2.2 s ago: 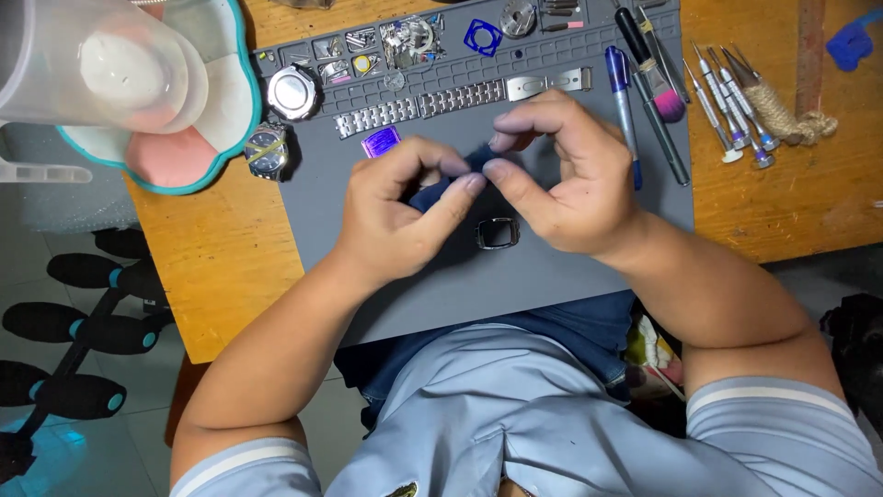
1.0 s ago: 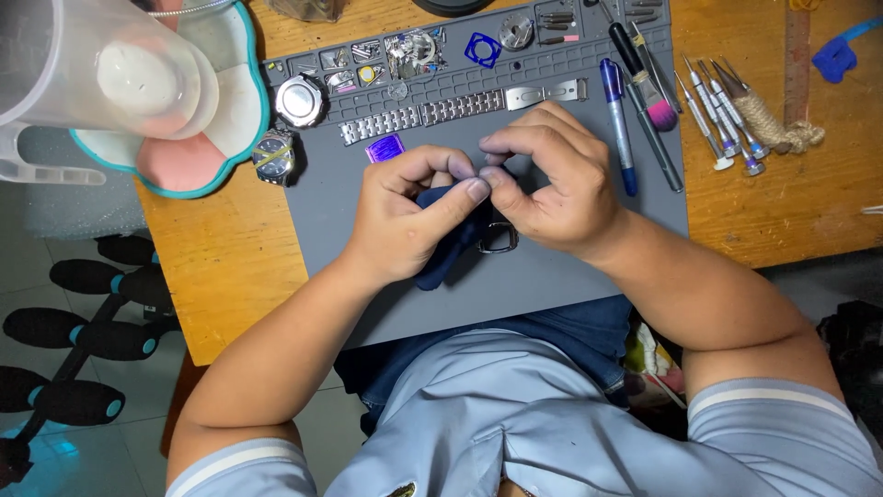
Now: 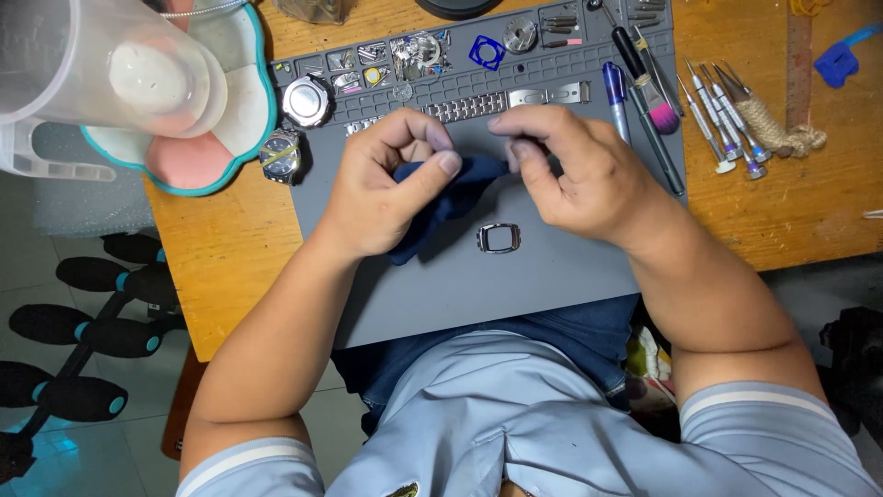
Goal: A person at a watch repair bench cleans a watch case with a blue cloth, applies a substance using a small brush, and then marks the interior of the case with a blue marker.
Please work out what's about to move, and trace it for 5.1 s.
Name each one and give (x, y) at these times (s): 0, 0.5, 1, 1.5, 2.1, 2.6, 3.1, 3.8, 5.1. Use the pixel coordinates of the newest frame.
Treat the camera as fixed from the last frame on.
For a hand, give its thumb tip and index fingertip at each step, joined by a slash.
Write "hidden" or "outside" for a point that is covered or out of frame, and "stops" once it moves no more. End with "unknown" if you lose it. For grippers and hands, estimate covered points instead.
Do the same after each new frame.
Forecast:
dark blue cloth: (444, 202) (456, 224) (456, 234) (454, 235) (452, 234) (438, 214) (453, 183) (471, 199) (491, 188)
left hand: (451, 158)/(452, 152) (468, 175)/(465, 158) (477, 186)/(474, 179) (474, 183)/(478, 175) (480, 179)/(473, 182) (477, 213)/(466, 209) (441, 133)/(437, 133) (462, 164)/(451, 147) (458, 151)/(456, 149)
right hand: (519, 140)/(495, 122) (514, 148)/(520, 106) (492, 159)/(498, 125) (492, 159)/(493, 126) (487, 160)/(484, 144) (481, 188)/(492, 152) (491, 158)/(497, 123) (467, 201)/(479, 149) (487, 145)/(481, 155)

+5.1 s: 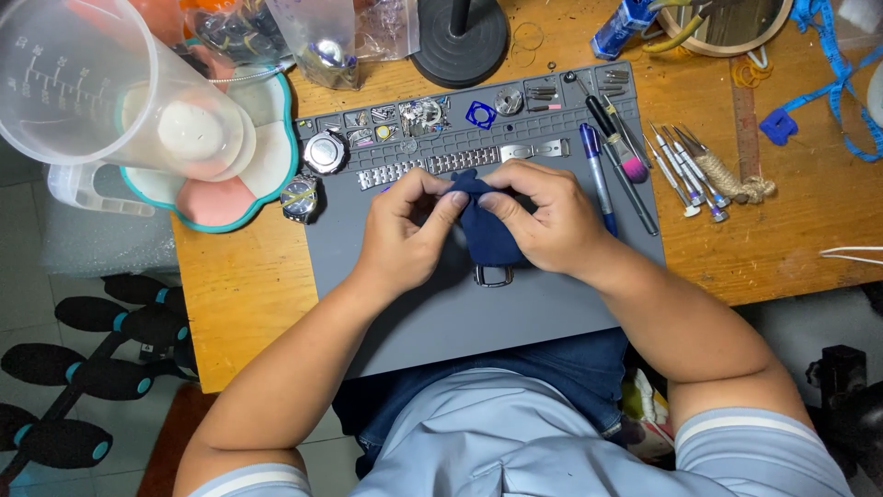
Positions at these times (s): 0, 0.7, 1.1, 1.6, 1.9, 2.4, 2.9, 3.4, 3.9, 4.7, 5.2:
dark blue cloth: (486, 224) (487, 216) (479, 208) (490, 225) (492, 212) (468, 162) (449, 157) (458, 189) (469, 195) stops
rectangular silver watch case: (493, 273) (493, 273) (493, 273) (493, 273) (493, 273) (493, 273) (493, 273) (493, 273) (498, 270) (485, 227) (452, 170)
left hand: (457, 191)/(456, 190) (465, 202)/(462, 170) (455, 192)/(455, 171) (474, 217)/(479, 203) (455, 196)/(472, 195) (474, 213)/(462, 228) (466, 210)/(473, 204) (455, 223)/(441, 227) (503, 293)/(495, 254) (495, 245)/(495, 200) (428, 171)/(453, 138)
right hand: (482, 185)/(477, 194) (474, 207)/(479, 177) (483, 192)/(490, 188) (489, 190)/(496, 189) (511, 171)/(509, 144) (545, 153)/(507, 113) (487, 204)/(482, 196) (480, 219)/(474, 212) (594, 134)/(596, 147) unknown

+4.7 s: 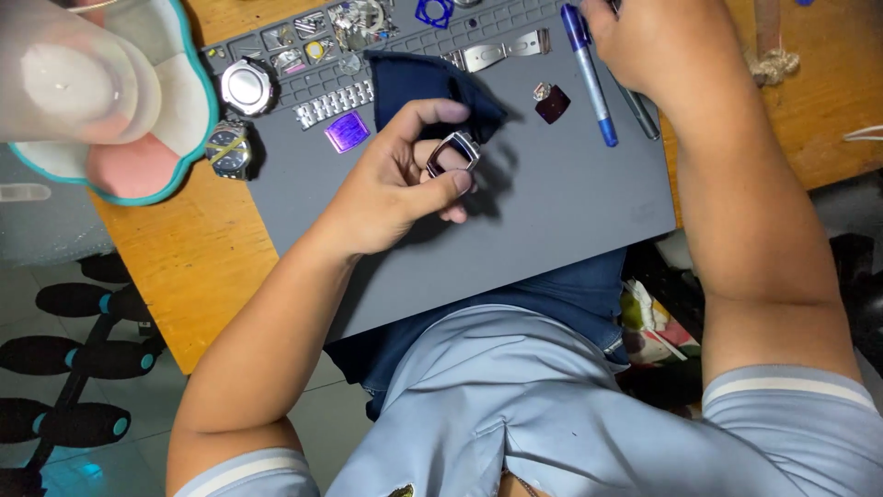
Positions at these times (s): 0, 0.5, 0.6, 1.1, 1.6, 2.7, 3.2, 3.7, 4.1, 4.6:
rectangular silver watch case: (453, 157) (401, 90) (396, 86) (397, 90) (414, 101) (419, 109) (422, 109) (428, 106) (433, 111) (426, 112)
pink-bristled brush with black handle: hidden hidden outside (465, 70) (464, 83) (499, 59) (485, 80) (489, 89) (488, 83) (499, 63)
left hand: (466, 178)/(460, 122) (367, 94)/(396, 45) (366, 93)/(391, 44) (385, 100)/(395, 50) (410, 114)/(404, 59) (418, 120)/(420, 83) (422, 122)/(421, 86) (425, 128)/(416, 80) (426, 127)/(420, 79) (439, 138)/(347, 47)

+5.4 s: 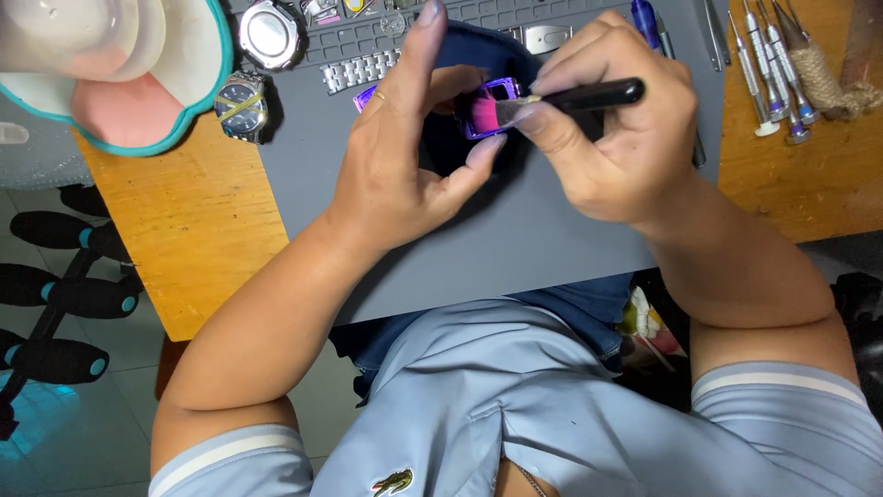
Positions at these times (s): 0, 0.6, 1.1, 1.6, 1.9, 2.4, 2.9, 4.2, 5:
rectangular silver watch case: (490, 109) (494, 122) (501, 131) (500, 133) (504, 136) (483, 110) (486, 118) (508, 119) (502, 122)
pink-bristled brush with black handle: (557, 102) (575, 89) (563, 99) (552, 108) (583, 90) (603, 77) (600, 83) (596, 106) (580, 136)
left hand: (498, 133)/(430, 29) (504, 140)/(471, 56) (507, 148)/(491, 73) (506, 151)/(495, 76) (509, 164)/(459, 40) (463, 128)/(467, 45) (461, 126)/(487, 56) (509, 151)/(483, 67) (491, 136)/(463, 42)
right hand: (525, 100)/(551, 83) (543, 81)/(562, 76) (525, 95)/(548, 89) (520, 103)/(544, 98) (555, 92)/(563, 80) (580, 87)/(599, 61) (578, 95)/(584, 70) (546, 107)/(577, 87) (540, 142)/(563, 103)

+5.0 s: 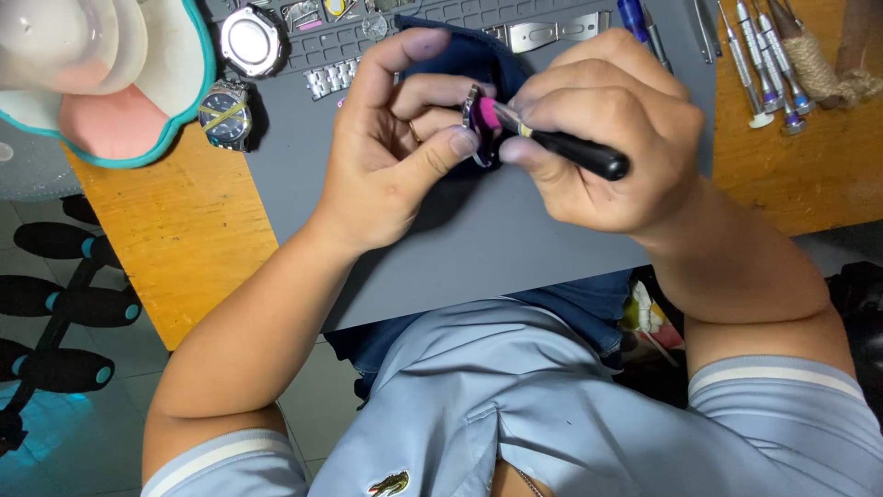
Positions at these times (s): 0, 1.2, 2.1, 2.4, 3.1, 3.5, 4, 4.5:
rectangular silver watch case: (479, 126) (469, 119) (468, 129) (469, 114) (483, 129) (481, 130) (455, 113) (453, 124)
pink-bristled brush with black handle: (552, 139) (533, 158) (538, 169) (554, 129) (589, 77) (542, 99) (563, 124) (529, 144)
left hand: (468, 140)/(436, 46) (446, 121)/(444, 37) (439, 124)/(448, 41) (460, 137)/(440, 45) (483, 164)/(468, 100) (480, 164)/(458, 101) (445, 126)/(416, 43) (429, 111)/(434, 19)
right hand: (511, 147)/(534, 106) (494, 168)/(505, 132) (498, 174)/(501, 139) (510, 138)/(529, 106) (533, 92)/(546, 75) (517, 102)/(521, 81) (519, 141)/(534, 104) (488, 158)/(498, 130)

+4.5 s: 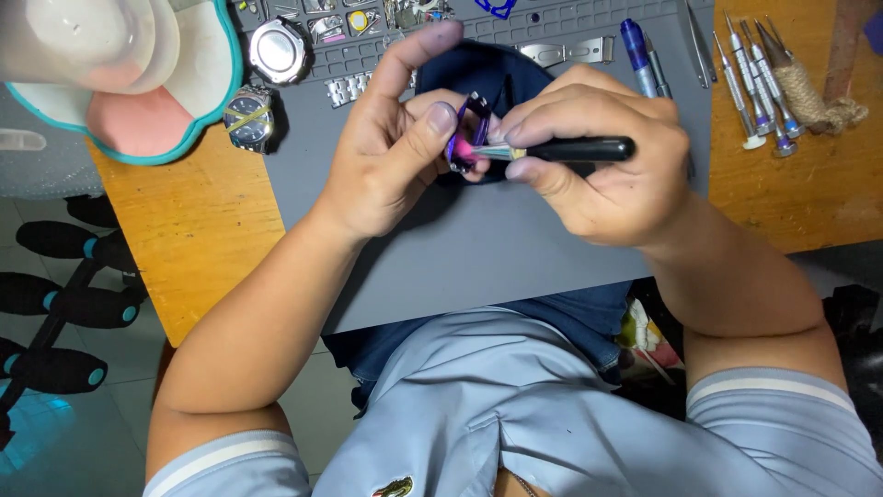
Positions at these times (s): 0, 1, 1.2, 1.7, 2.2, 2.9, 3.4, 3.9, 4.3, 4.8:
rectangular silver watch case: (469, 133) (473, 129) (472, 122) (471, 108) (480, 134) (489, 147) (514, 219) (508, 213) stops
pink-bristled brush with black handle: (544, 150) (576, 129) (592, 106) (594, 104) (548, 128) (566, 138) (645, 76) (627, 73) (608, 70) (615, 60)
thin black rectangular gasket: hidden hidden hidden hidden hidden hidden (476, 139) (472, 140) (469, 141) (461, 116)
left hand: (450, 118)/(455, 37) (449, 125)/(453, 42) (457, 130)/(466, 51) (467, 129)/(469, 53) (505, 154)/(438, 30) (509, 167)/(483, 70) (508, 242)/(546, 185) (477, 160)/(466, 125) (470, 154)/(461, 138) (470, 122)/(461, 117)
right hand: (505, 162)/(514, 137) (543, 138)/(544, 120) (573, 108)/(582, 88) (573, 103)/(583, 83) (503, 140)/(522, 112) (523, 129)/(540, 126) (613, 53)/(626, 57) (594, 54)/(611, 65) (582, 56)/(591, 65) (586, 54)/(584, 46)

